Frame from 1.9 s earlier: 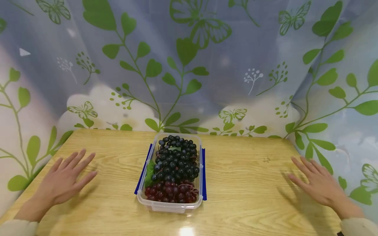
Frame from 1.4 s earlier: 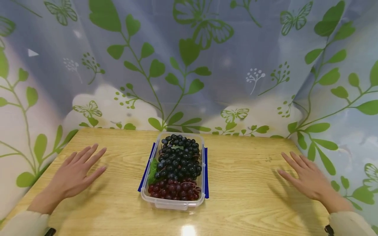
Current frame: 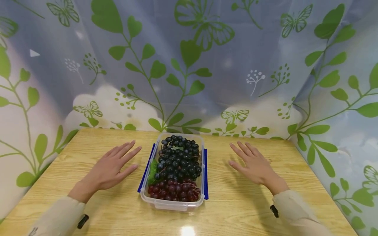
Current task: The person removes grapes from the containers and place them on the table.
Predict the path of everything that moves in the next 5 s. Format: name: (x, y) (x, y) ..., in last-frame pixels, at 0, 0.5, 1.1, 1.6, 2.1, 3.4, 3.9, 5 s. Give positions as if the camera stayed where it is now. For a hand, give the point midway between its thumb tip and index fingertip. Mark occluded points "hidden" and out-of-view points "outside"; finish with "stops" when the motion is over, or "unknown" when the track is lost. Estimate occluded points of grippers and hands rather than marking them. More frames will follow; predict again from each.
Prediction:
left hand: (142, 155) (148, 157) (153, 159) (155, 160) stops

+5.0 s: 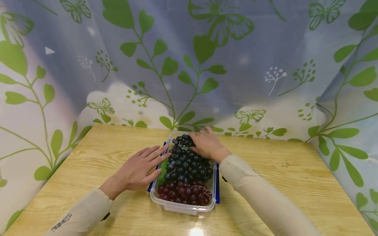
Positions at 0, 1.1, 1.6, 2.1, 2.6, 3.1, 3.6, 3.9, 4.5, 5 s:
small black grape bunch: (188, 140) (202, 128) (225, 130) (238, 144) (233, 164) (229, 174) (228, 180) (227, 181) (226, 182) (229, 193)
right hand: (190, 141) (200, 125) (220, 126) (233, 136) (231, 156) (228, 165) (225, 167) (224, 169) (223, 167) (226, 164)

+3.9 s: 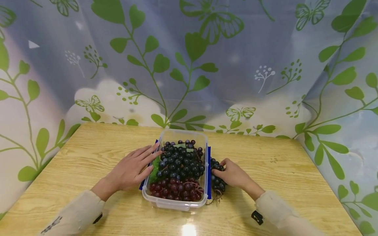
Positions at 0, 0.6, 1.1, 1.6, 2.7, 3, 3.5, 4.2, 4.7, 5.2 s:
small black grape bunch: (217, 176) (217, 177) (223, 184) stops
right hand: (215, 166) (215, 164) (217, 161) (211, 151) (179, 160) (179, 161) (179, 161) (178, 161) (180, 160) (182, 152)

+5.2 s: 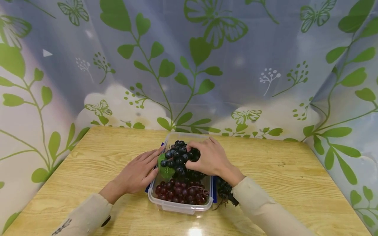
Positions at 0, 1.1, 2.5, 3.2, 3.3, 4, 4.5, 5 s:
large black grape bunch with green leaves: (186, 161) (203, 143) (247, 150) (247, 160) (247, 162) (243, 173) (240, 181) (242, 186)
right hand: (188, 155) (210, 135) (250, 141) (249, 154) (248, 155) (245, 167) (245, 177) (251, 185)

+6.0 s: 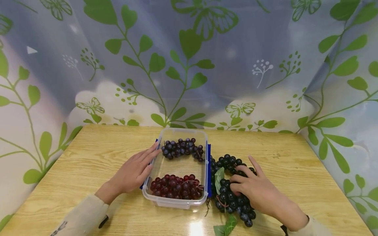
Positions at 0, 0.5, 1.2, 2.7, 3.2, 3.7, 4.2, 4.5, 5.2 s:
right hand: (243, 188) (239, 181) (241, 186) (193, 175) (178, 180) (175, 180) stops

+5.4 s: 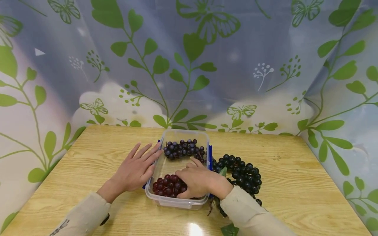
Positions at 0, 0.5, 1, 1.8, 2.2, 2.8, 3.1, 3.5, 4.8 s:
dark red grape bunch: (178, 186) (178, 186) (178, 184) (184, 164) (208, 147) (253, 145) (268, 154) (270, 169) (267, 183)
right hand: (176, 183) (176, 183) (177, 181) (189, 157) (212, 141) (252, 139) (265, 147) (270, 159) (269, 176)

